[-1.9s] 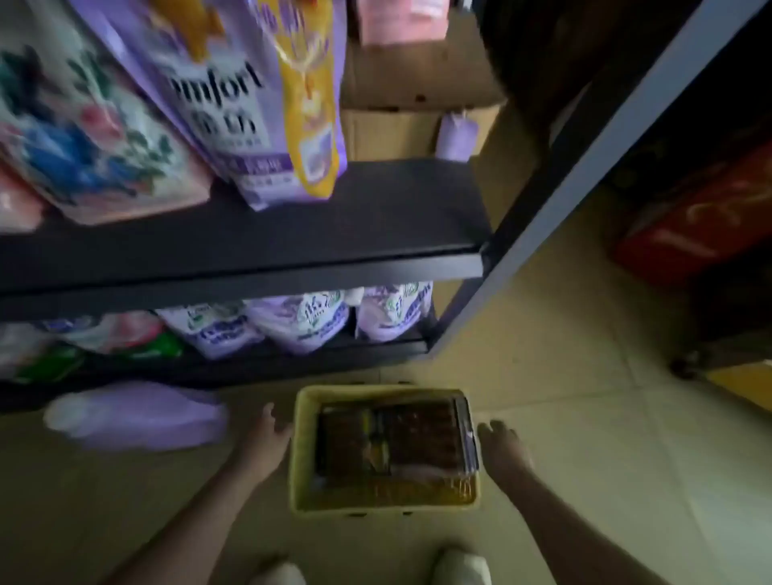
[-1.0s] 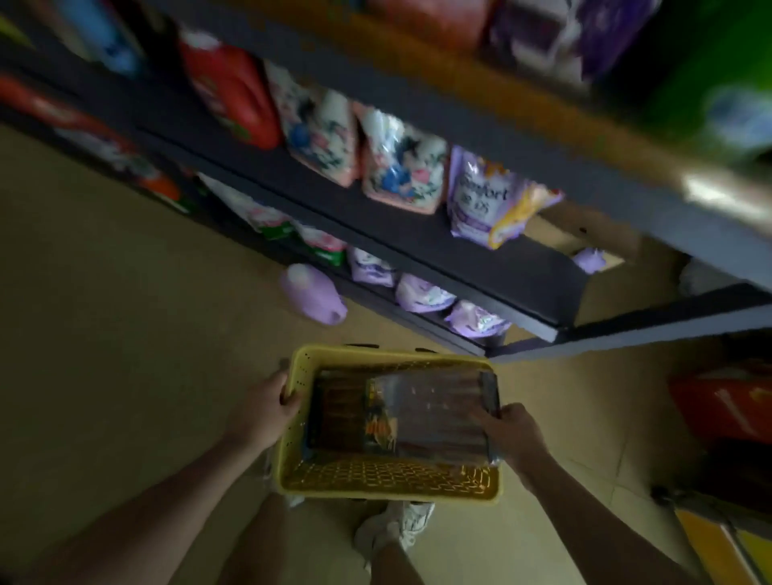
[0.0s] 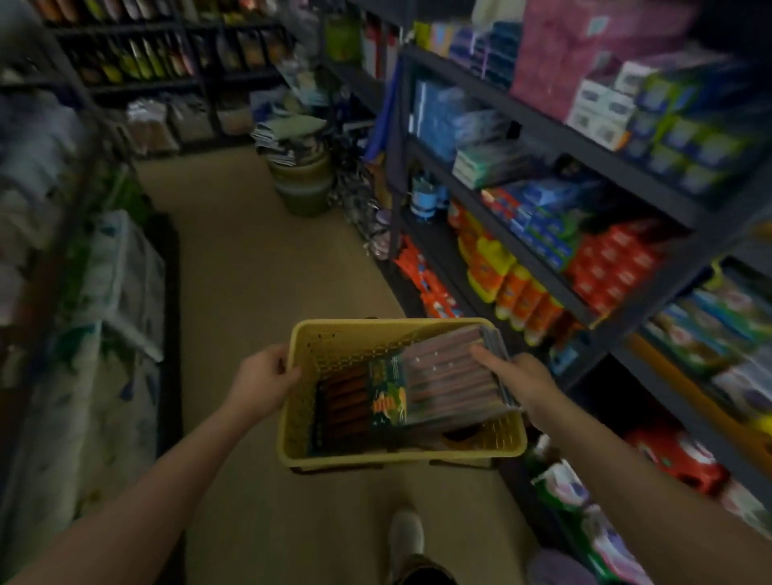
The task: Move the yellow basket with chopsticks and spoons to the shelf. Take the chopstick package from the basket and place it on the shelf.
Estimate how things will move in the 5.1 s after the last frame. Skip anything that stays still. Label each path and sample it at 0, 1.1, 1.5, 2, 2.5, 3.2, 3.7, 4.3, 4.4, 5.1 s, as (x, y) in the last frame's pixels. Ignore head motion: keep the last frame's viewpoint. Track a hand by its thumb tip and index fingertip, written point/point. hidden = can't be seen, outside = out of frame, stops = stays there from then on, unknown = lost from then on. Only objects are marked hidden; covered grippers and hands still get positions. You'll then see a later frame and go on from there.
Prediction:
yellow plastic basket: (402, 393) (251, 124) (246, 86) (248, 70) (287, 92) (296, 114) (299, 116) (298, 100) stops
pack of brown chopsticks: (410, 388) (249, 111) (245, 73) (242, 55) (284, 75) (293, 94) (294, 90) (295, 73) (296, 65) (278, 58)
left hand: (302, 368)/(300, 371) (199, 114)/(197, 113) (203, 77)/(202, 77) (215, 54)/(215, 51) (268, 67)/(267, 68) (291, 92)/(292, 93) (290, 87)/(295, 90) (291, 69)/(288, 69) (293, 63)/(289, 65) (280, 57)/(287, 56)
right hand: (465, 347)/(475, 373) (272, 93)/(286, 115) (258, 49)/(280, 79) (266, 50)/(270, 60) (300, 73)/(302, 84) (301, 88)/(301, 98) (295, 89)/(306, 90) (283, 70)/(305, 75) (283, 59)/(306, 68) (289, 87)/(306, 90)

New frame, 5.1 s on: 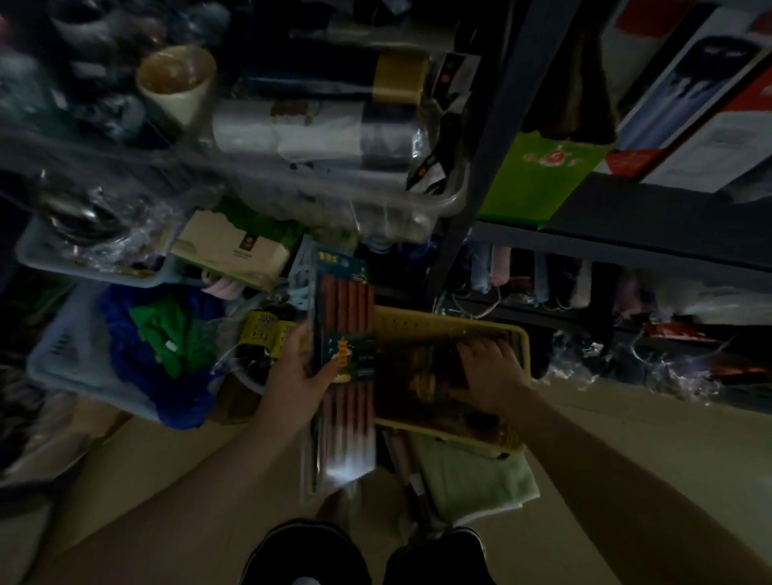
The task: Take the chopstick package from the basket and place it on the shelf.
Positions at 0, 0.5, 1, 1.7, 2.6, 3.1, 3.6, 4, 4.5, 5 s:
pack of brown chopsticks: (341, 368) (336, 365) (403, 356) outside outside outside outside hidden hidden hidden
pack of brown chopsticks: (434, 380) (439, 382) (528, 399) outside outside hidden hidden hidden hidden hidden
pack of brown chopsticks: hidden hidden hidden hidden hidden hidden hidden hidden (452, 386) (470, 331)
left hand: (342, 357)/(318, 318) (335, 347)/(331, 312) (410, 329)/(416, 301) outside outside outside outside outside (419, 417)/(419, 396) (427, 393)/(427, 380)
right hand: (446, 390)/(456, 339) (479, 417)/(461, 337) (551, 471)/(580, 387) outside outside outside outside outside (501, 421)/(474, 366) (526, 300)/(511, 294)

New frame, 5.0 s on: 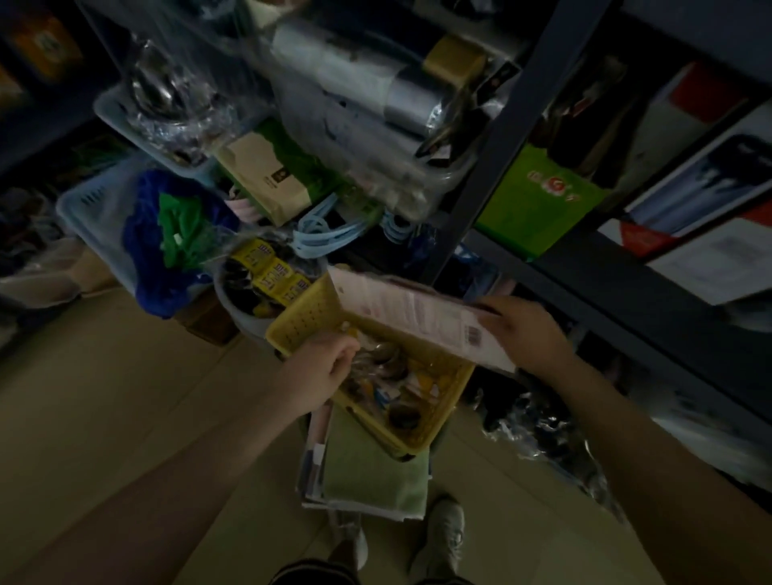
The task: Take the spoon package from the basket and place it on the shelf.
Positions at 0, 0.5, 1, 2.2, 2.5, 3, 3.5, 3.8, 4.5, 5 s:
pack of brown chopsticks: (420, 318) (435, 318) (432, 316) hidden hidden hidden outside outside hidden hidden
bunch of wrapped spoons with blue tags: hidden hidden (312, 363) hidden hidden hidden outside outside stops
left hand: (353, 352)/(361, 344) (366, 376)/(360, 345) (364, 384)/(361, 380) unknown
right hand: (481, 312)/(473, 304) (497, 336)/(492, 335) (497, 340)/(492, 341) unknown

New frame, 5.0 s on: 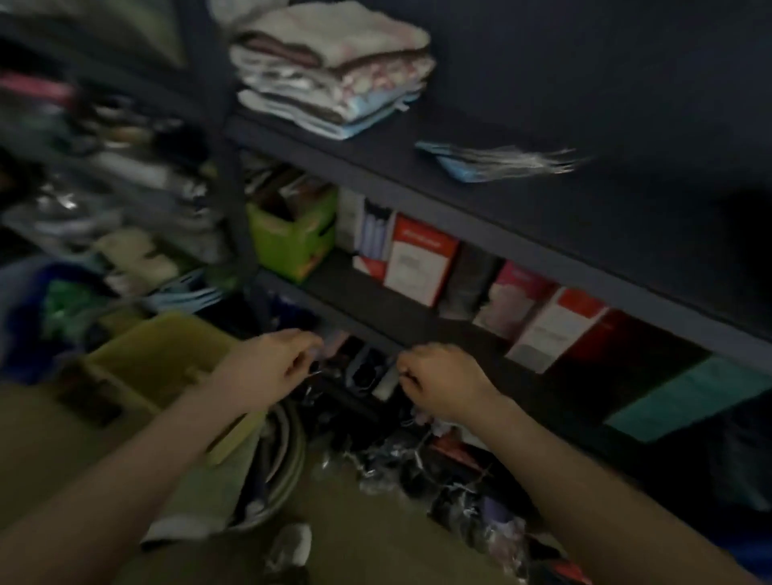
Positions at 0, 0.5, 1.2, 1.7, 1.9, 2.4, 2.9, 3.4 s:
pair of yellow-carded spoon packs: hidden (158, 371) (201, 384) (221, 344) (221, 344) (228, 317) (260, 199) (479, 111)
bunch of yellow-carded spoon packs: hidden hidden (201, 429) (209, 416) (212, 411) (219, 399) (233, 277) (367, 138)
left hand: (316, 352)/(329, 333) (126, 362)/(138, 361) (167, 358)/(184, 354) unknown
right hand: (399, 367)/(402, 364) (209, 370)/(210, 384) (203, 407)/(219, 394) (249, 358)/(256, 362) (248, 362)/(255, 366) (259, 333)/(264, 338) (307, 252)/(304, 263) (497, 158)/(499, 147)

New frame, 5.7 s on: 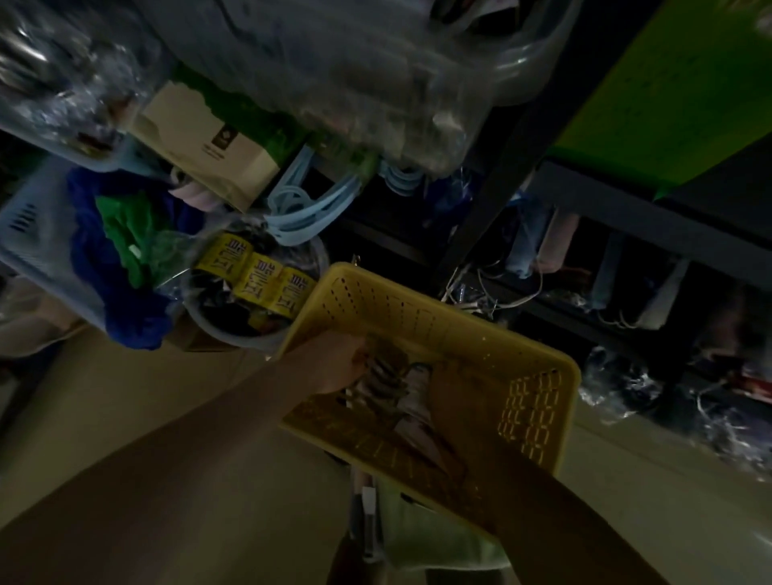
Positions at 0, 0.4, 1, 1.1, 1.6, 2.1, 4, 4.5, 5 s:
white-backed spoon packs: hidden (442, 349) (452, 345) (453, 343) (589, 276) hidden hidden hidden hidden
stack of yellow-carded spoon packs: (398, 416) (423, 409) (432, 402) (432, 399) (486, 400) hidden hidden hidden hidden
left hand: (365, 359)/(365, 352) (374, 392)/(399, 354) (388, 403)/(396, 360) (398, 395)/(389, 368) (419, 442)/(429, 385) unknown

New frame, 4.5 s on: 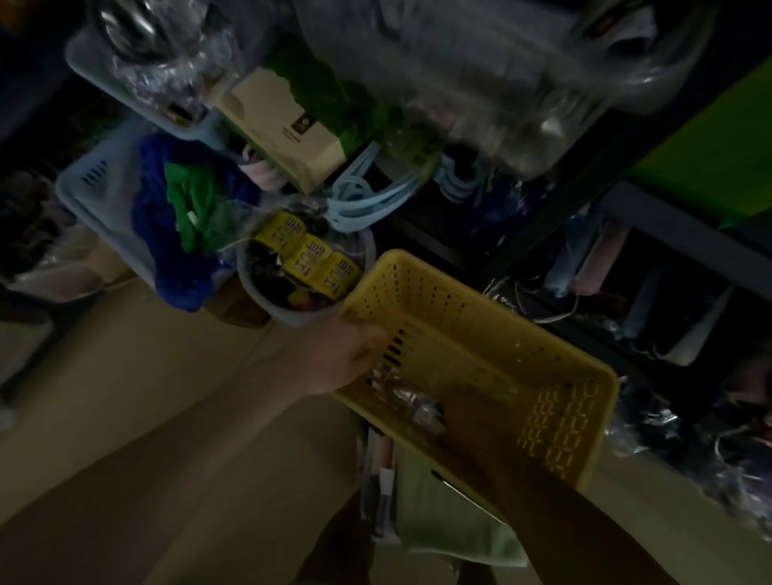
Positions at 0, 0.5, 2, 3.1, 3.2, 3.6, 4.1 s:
left hand: (377, 348)/(386, 338) (388, 358)/(397, 348) unknown

